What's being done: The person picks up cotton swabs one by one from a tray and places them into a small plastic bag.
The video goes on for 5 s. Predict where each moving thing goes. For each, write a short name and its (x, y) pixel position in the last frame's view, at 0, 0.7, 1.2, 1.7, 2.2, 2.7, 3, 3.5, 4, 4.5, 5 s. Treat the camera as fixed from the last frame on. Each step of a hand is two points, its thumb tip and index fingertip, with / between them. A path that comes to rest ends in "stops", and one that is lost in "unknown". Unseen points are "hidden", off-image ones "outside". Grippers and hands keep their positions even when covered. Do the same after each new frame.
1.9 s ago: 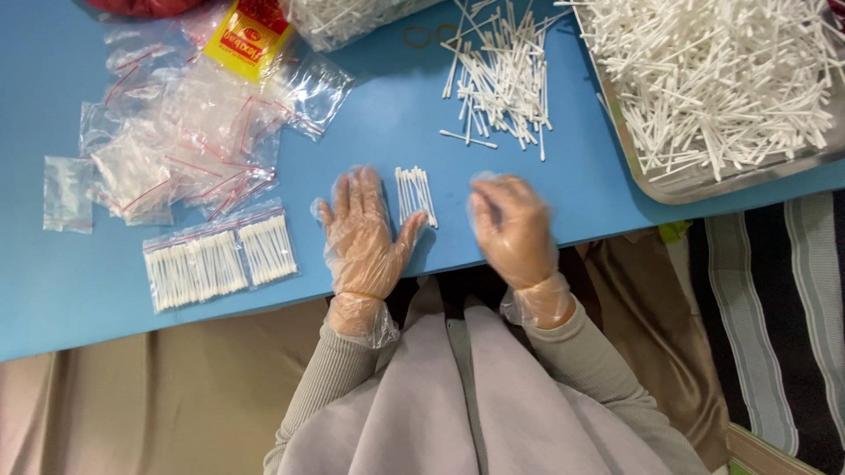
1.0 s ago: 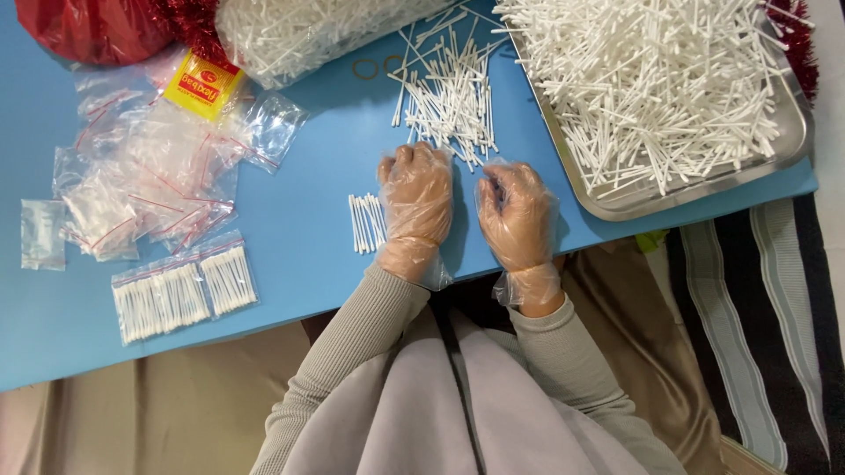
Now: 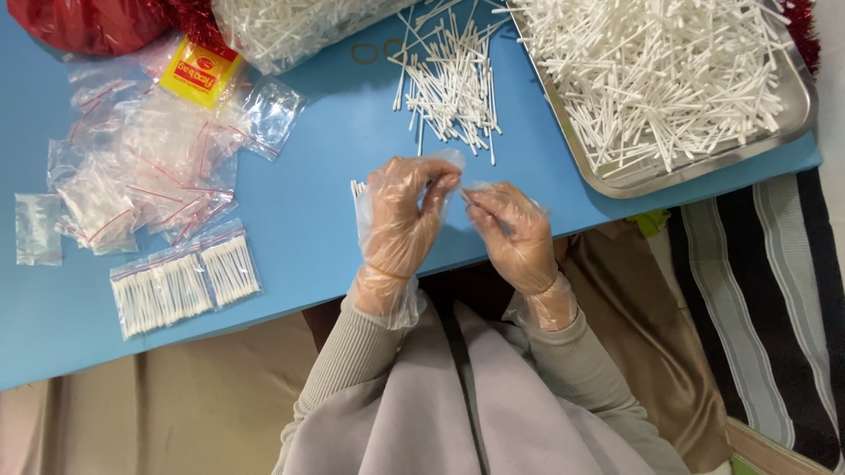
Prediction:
white cotton swab: (462, 190) (409, 196) (406, 198) (403, 200) stops
white cotton swab: (421, 131) (421, 131) (421, 131) (424, 139) (446, 177) (451, 216) (427, 235) (421, 189) stops
left hand: (457, 171)/(458, 173) (352, 193)/(351, 182) (409, 150)/(408, 157) (407, 157)/(409, 166) (432, 214)/(425, 221) (409, 216)/(412, 215) (409, 226)/(407, 230) (395, 164)/(389, 163) (410, 105)/(394, 113) (399, 111)/(399, 124) (415, 119)/(430, 105)
right hand: (468, 203)/(462, 198) (414, 209)/(419, 221) (440, 160)/(438, 151) (444, 165)/(439, 157) (438, 187)/(438, 183) (432, 220)/(443, 214) (435, 241)/(433, 236) (424, 197)/(435, 202) (447, 185)/(456, 172) (451, 185)/(457, 174) (455, 178)/(459, 172)

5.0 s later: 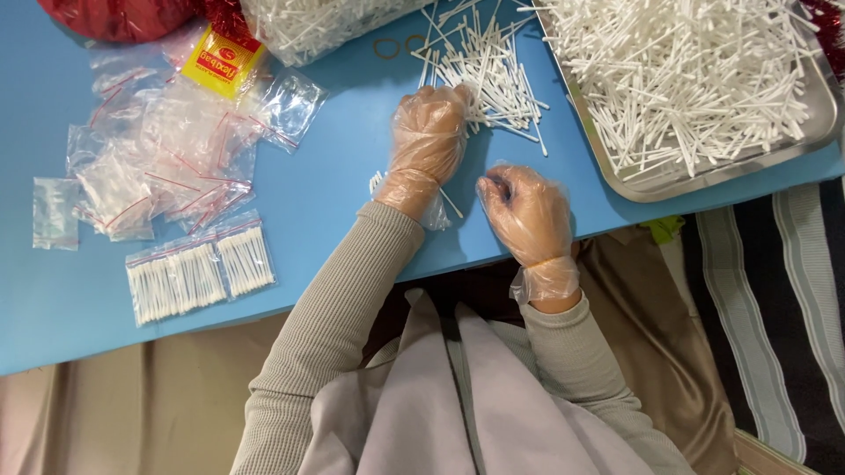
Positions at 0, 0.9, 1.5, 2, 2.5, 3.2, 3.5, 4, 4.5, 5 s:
white cotton swab: (467, 108) (466, 211) (435, 199) (415, 197) stops
white cotton swab: (539, 132) (539, 132) (539, 132) (539, 132) (537, 137) (479, 189) (450, 191) (442, 193) (433, 195) (433, 195)
white cotton swab: hidden hidden hidden hidden hidden (462, 164) (462, 164) (462, 164) (463, 157) (451, 220)
left hand: (444, 121)/(461, 107) (462, 202)/(462, 184) (436, 233)/(396, 191) (449, 226)/(409, 171) (497, 207)/(496, 155) (469, 194)/(440, 141) (422, 191)/(407, 159) (444, 209)/(445, 192) (435, 208)/(438, 194) (432, 221)/(421, 227)
right hand: (486, 182)/(490, 176) (478, 215)/(485, 197) (452, 187)/(451, 184) (491, 182)/(490, 176) (550, 156)/(557, 162) (497, 215)/(492, 221) (474, 215)/(475, 216) (469, 193)/(481, 169) (489, 180)/(492, 182) (463, 218)/(467, 211)

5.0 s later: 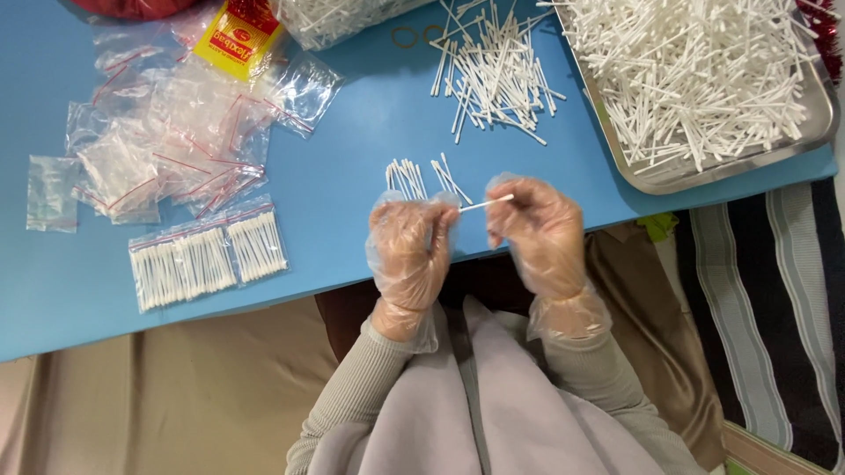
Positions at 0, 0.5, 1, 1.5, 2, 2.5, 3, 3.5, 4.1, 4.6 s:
white cotton swab: (485, 203) (472, 175) (441, 182) (431, 186) hidden hidden hidden hidden hidden hidden
white cotton swab: hidden hidden hidden hidden hidden hidden hidden (520, 146) (523, 141) (517, 177)
left hand: (458, 206)/(448, 213) (417, 218)/(390, 191) (441, 230)/(382, 177) (446, 236)/(389, 183) (480, 196)/(424, 137) (528, 162)/(490, 109) (527, 160)/(494, 117) (536, 186)/(513, 138) (510, 179)/(494, 149) (498, 176)/(496, 136)
right hand: (491, 203)/(495, 197) (468, 177)/(468, 179) (442, 185)/(440, 185) (462, 179)/(453, 174) (528, 160)/(533, 144) (519, 142)/(573, 104) (522, 143)/(531, 103) (531, 173)/(531, 129) (532, 158)/(541, 162) (525, 184)/(531, 184)

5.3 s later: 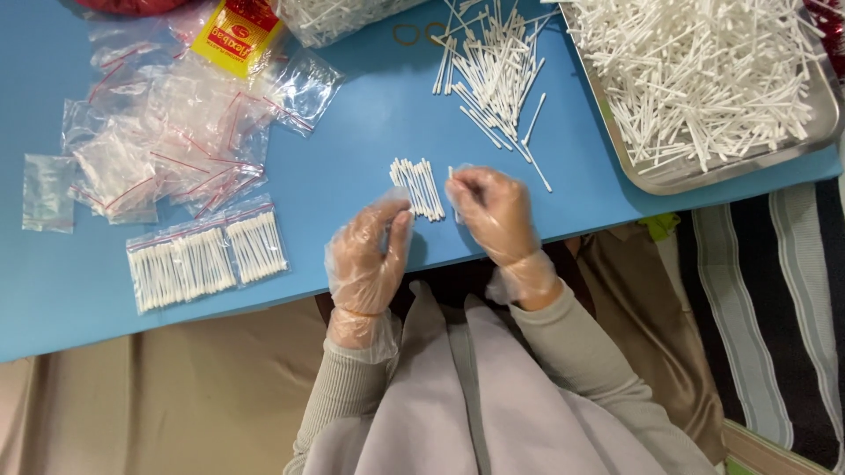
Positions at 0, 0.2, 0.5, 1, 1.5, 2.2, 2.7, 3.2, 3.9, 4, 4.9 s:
white cotton swab: (453, 193) (441, 176) stops
white cotton swab: (537, 166) (537, 166) (537, 166) (542, 156) (497, 209) (481, 237) (472, 244) (463, 224) (456, 166) (453, 170) (456, 175)
left hand: (400, 212)/(410, 205) (399, 205)/(402, 193) (460, 192)/(459, 180) (507, 199)/(510, 188) (477, 210)/(480, 193) (484, 253)/(480, 242) (481, 255)/(485, 242) (474, 226)/(474, 215) (388, 198)/(391, 184) (393, 201)/(393, 185) (417, 214)/(418, 212)
right hand: (447, 184)/(449, 189) (442, 177)/(441, 176) (531, 167)/(546, 158) (555, 174)/(556, 181) (516, 213)/(515, 222) (498, 247)/(495, 246) (492, 261)/(491, 257) (480, 231)/(478, 234) (469, 183)/(467, 183) (470, 187)/(467, 188) (453, 181)/(456, 178)

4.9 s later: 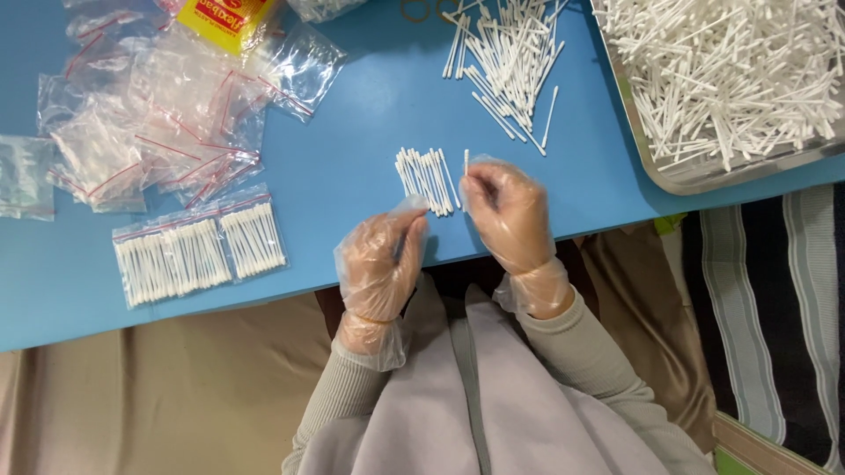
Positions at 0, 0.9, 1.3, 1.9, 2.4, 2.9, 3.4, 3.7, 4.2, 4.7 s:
white cotton swab: (549, 116) (549, 116) (557, 102) (595, 146) (539, 195) (461, 180) hidden hidden hidden (458, 182)
white cotton swab: hidden hidden hidden (498, 121) (498, 121) (498, 121) (498, 121) (491, 124) (523, 178) (490, 171)
left hand: (425, 216)/(427, 214) (542, 126)/(536, 124) (542, 123)/(531, 124) (569, 178)/(549, 176) (528, 189)/(523, 184) (445, 176)/(443, 173) (504, 175)/(501, 167) (498, 159)/(494, 152) (498, 176)/(512, 164) (428, 199)/(427, 183)
right hand: (463, 178)/(466, 175) (563, 139)/(562, 136) (570, 138)/(566, 135) (579, 151)/(576, 146) (539, 200)/(549, 194) (456, 190)/(472, 191) (515, 146)/(518, 138) (522, 141)/(525, 144) (548, 167)/(553, 177) (482, 164)/(476, 161)

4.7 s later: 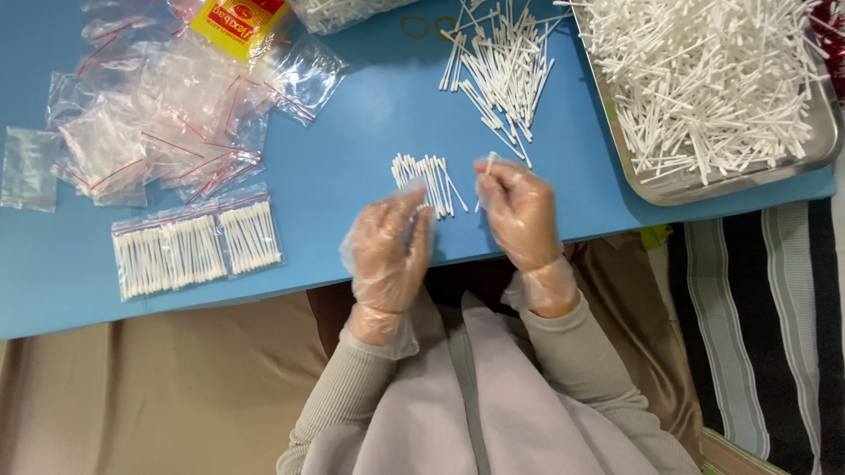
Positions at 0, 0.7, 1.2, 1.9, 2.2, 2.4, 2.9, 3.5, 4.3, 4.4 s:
white cotton swab: (485, 181) hidden hidden (458, 183) (458, 183) hidden hidden hidden hidden hidden
white cotton swab: (502, 137) (503, 135) (499, 156) (498, 206) (471, 170) (456, 179) (453, 185) hidden hidden hidden
small clear zip bag: hidden hidden hidden hidden hidden hidden hidden (232, 117) (242, 99) (240, 109)
left hand: (426, 204)/(426, 188) (462, 168)/(460, 155) (480, 166)/(485, 136) (456, 238)/(448, 216) (436, 237)/(383, 196) (449, 237)/(391, 182) (447, 240)/(399, 190) (255, 212)/(200, 187) (204, 183)/(167, 162) (204, 182)/(166, 161)
right hand: (478, 174)/(472, 171) (516, 154)/(523, 152) (533, 170)/(531, 180) (490, 206)/(487, 204) (464, 180)/(471, 177) (459, 174)/(461, 180) (464, 188)/(463, 176) (285, 188)/(277, 187) (246, 145)/(257, 151) (242, 145)/(251, 152)

